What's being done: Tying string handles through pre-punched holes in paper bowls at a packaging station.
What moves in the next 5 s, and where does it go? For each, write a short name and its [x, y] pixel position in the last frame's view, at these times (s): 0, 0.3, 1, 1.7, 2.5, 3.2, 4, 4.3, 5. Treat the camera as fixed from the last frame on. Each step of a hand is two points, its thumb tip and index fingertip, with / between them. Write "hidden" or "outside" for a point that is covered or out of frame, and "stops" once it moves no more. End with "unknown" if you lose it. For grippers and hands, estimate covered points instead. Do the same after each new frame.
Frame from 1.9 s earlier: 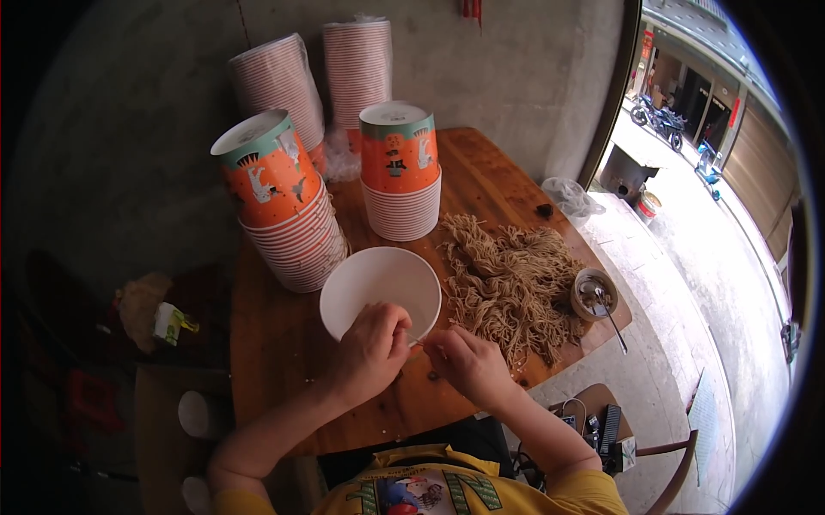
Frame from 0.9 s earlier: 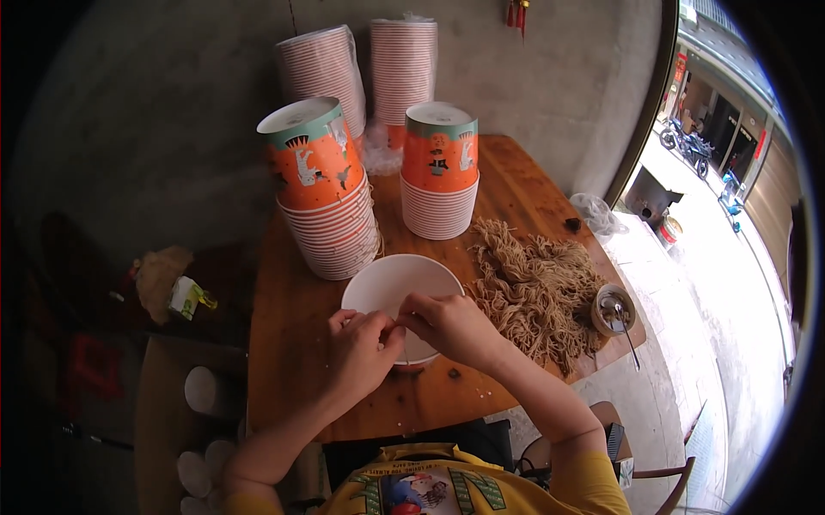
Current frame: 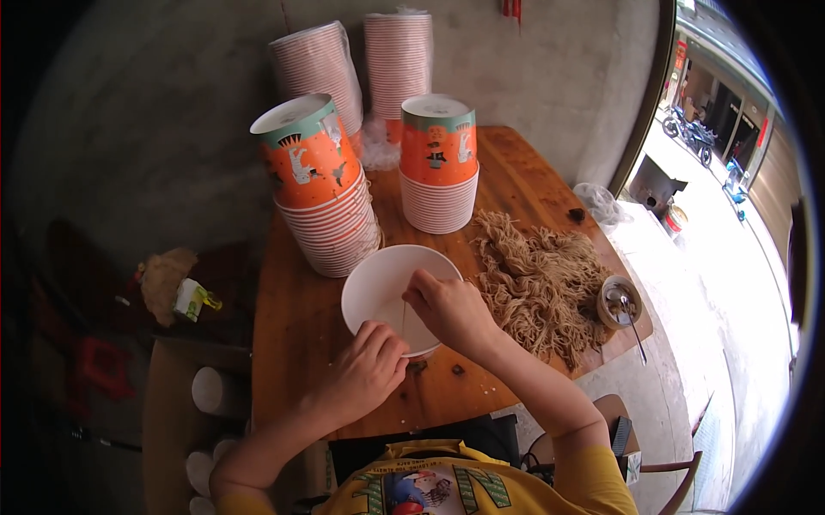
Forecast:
orange printed paper bowl: [397, 304] [403, 302] [395, 307] [380, 315] [381, 315] [374, 310] stops
piece of twine: [404, 315] [419, 290] [448, 284] [416, 308] [417, 349] [406, 285] [399, 286] [413, 277] [409, 274]
left hand: [401, 363]/[404, 350] [377, 358]/[380, 349] [386, 343]/[385, 320] [361, 331]/[368, 309] [387, 345]/[392, 325] [402, 340]/[401, 328] [396, 345]/[391, 336] [383, 342]/[380, 327] [381, 341]/[384, 314]
right hand: [410, 293]/[421, 287] [431, 274]/[426, 276] [509, 283]/[511, 284] [418, 334]/[421, 330] [422, 359]/[424, 348] [425, 330]/[426, 326] [415, 340]/[416, 334] [414, 329]/[424, 326] [405, 327]/[417, 326]

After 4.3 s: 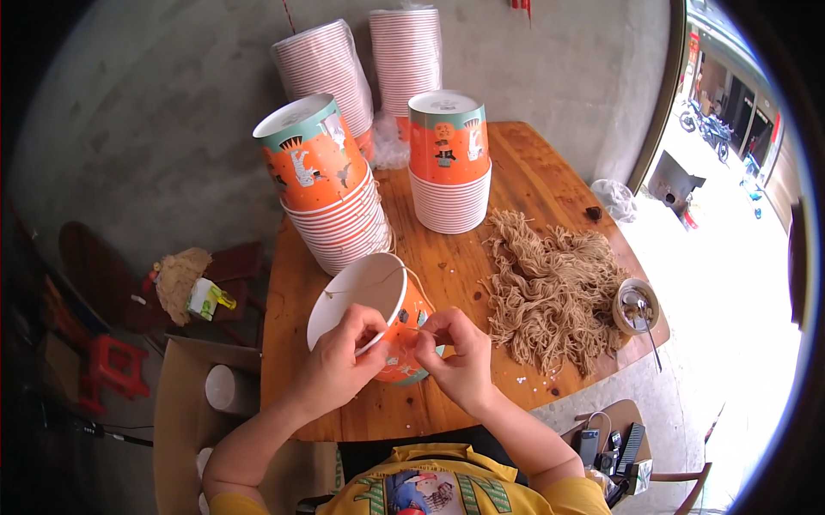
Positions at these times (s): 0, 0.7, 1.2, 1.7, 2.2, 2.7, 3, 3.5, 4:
orange printed paper bowl: [376, 318] [375, 317] [386, 318] [393, 322] [389, 317] [395, 319] [397, 318] [405, 315] [405, 312]
piece of twine: [418, 282] [414, 278] [437, 289] [462, 309] [466, 282] [456, 297] [444, 277] [386, 311] [378, 310]
left hand: [387, 348]/[383, 333] [385, 346]/[388, 320] [414, 344]/[424, 331] [443, 341]/[441, 338] [438, 315]/[437, 312] [452, 302]/[447, 295] [453, 302]/[451, 293] [466, 308]/[467, 312] [471, 300]/[474, 303]
right hand: [418, 335]/[429, 332] [409, 333]/[421, 332] [429, 343]/[439, 337] [482, 348]/[486, 342] [481, 319]/[477, 310] [471, 315]/[456, 301] [475, 306]/[447, 286] [464, 303]/[432, 289] [474, 304]/[435, 290]

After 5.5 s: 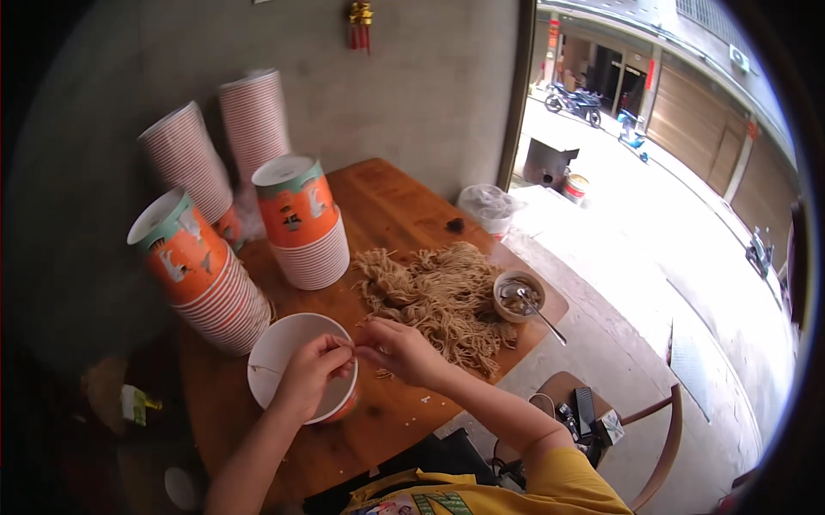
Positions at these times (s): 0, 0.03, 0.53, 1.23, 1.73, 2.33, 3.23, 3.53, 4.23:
orange printed paper bowl: [300, 366] [302, 365] [306, 364] [306, 363] [306, 365] [305, 370] [302, 374] [290, 381] [291, 393]
left hand: [348, 349]/[351, 349] [348, 349]/[350, 348] [352, 349]/[351, 349] [357, 352]/[351, 347] [352, 360]/[352, 354] [340, 357]/[341, 353] [337, 367]/[329, 352] [334, 391]/[321, 365] [333, 415]/[324, 389]
right hand: [361, 353]/[362, 341] [361, 353]/[363, 342] [363, 349]/[367, 342] [364, 350]/[368, 348] [363, 344]/[362, 350] [350, 361]/[358, 356] [350, 372]/[330, 360] [348, 387]/[334, 378] [348, 414]/[332, 403]

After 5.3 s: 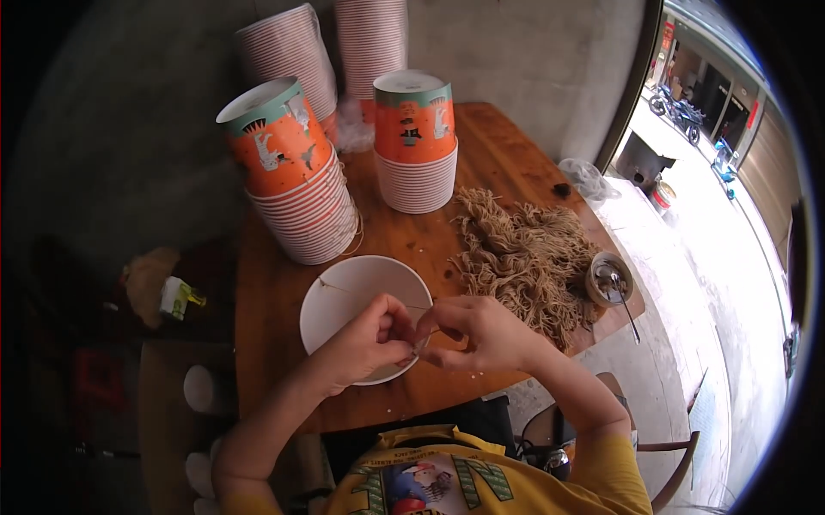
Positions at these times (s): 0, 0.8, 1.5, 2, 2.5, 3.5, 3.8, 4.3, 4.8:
piece of twine: [404, 306] [373, 299] [388, 305] [388, 305] [372, 303] [377, 303] [377, 302] [389, 308] [391, 307]
left hand: [411, 349]/[408, 325] [419, 350]/[416, 336] [412, 353]/[405, 344] [415, 356]/[407, 342] [421, 350]/[413, 321] [428, 347]/[416, 327] [426, 349]/[416, 326] [425, 354]/[418, 339] [419, 352]/[418, 344]

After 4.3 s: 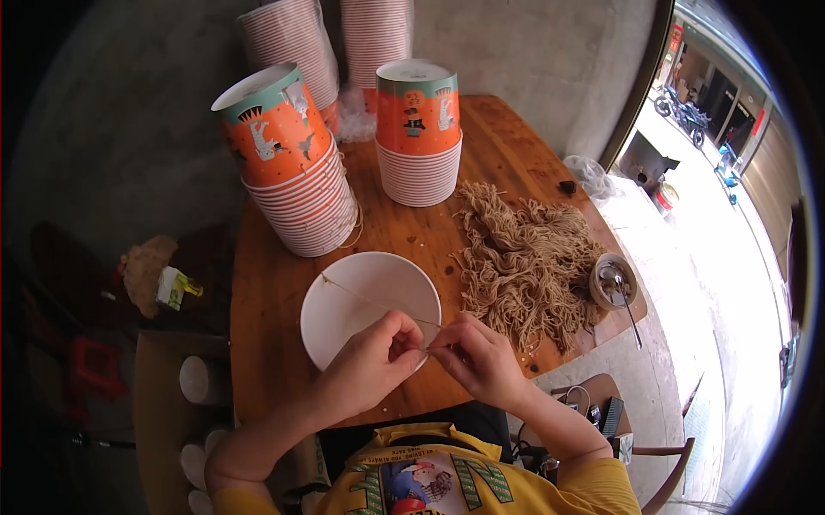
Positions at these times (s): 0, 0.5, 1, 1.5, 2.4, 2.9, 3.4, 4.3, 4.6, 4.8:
orange printed paper bowl: [370, 313] [370, 313] [370, 314] [372, 310] [378, 308] [376, 312] [379, 314] [373, 326] [329, 341] [283, 281]
piece of twine: [385, 306] [388, 305] [389, 305] [396, 301] [398, 302] [407, 305] [381, 328] [394, 327] [395, 280] hidden
left hand: [422, 355]/[415, 339] [415, 353]/[415, 345] [417, 352]/[415, 335] [414, 355]/[413, 339] [409, 353]/[415, 338] [412, 378]/[398, 365] [383, 373]/[371, 367] [363, 365]/[355, 352] [283, 280]/[289, 258] [231, 184]/[239, 183]
right hand: [438, 354]/[441, 345] [440, 356]/[443, 347] [434, 362]/[438, 343] [440, 359]/[445, 353] [450, 363]/[448, 356] [460, 372]/[457, 361] [395, 347]/[394, 336] [425, 302]/[418, 297] [430, 336]/[411, 308] [377, 347]/[351, 244]

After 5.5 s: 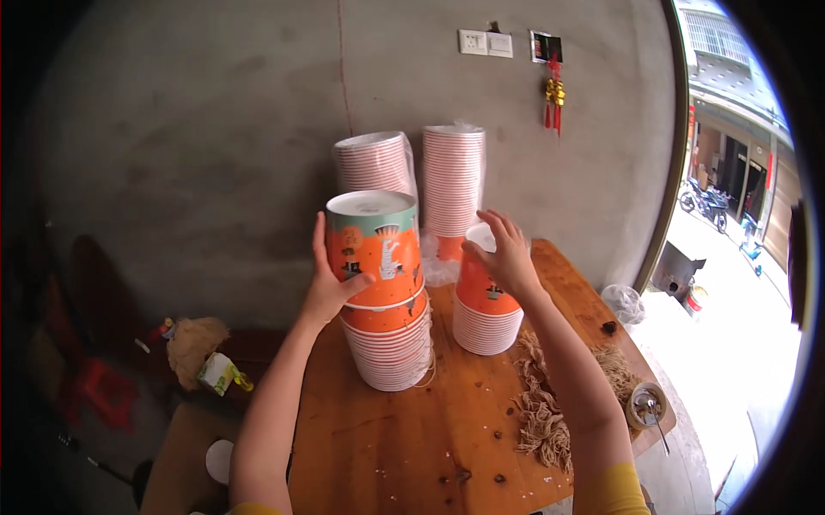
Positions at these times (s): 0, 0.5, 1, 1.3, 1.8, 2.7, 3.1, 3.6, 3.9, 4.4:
orange printed paper bowl: [375, 250] [374, 271] stops
orange printed paper bowl: [489, 273] [490, 265] [499, 234] [540, 237] [460, 403] stops
piece of twine: hidden hidden hidden hidden hidden hidden [566, 454] [555, 454] [543, 443] [543, 446]
left hand: [369, 281]/[315, 217] [369, 310]/[320, 254] [347, 307]/[313, 270] [445, 388]/[424, 333] [451, 429]/[451, 417] [472, 461]/[486, 443] [468, 474]/[479, 460] [487, 485]/[506, 476] [532, 464]/[536, 447] [539, 449]/[533, 448]
right hand: [464, 248]/[479, 214] [477, 261]/[483, 239] [492, 226]/[495, 203] [582, 247]/[580, 227] [554, 405]/[553, 400] [574, 434]/[572, 430] [573, 448]/[571, 444] [563, 446]/[565, 441] [556, 443]/[555, 439] [554, 440]/[554, 436]

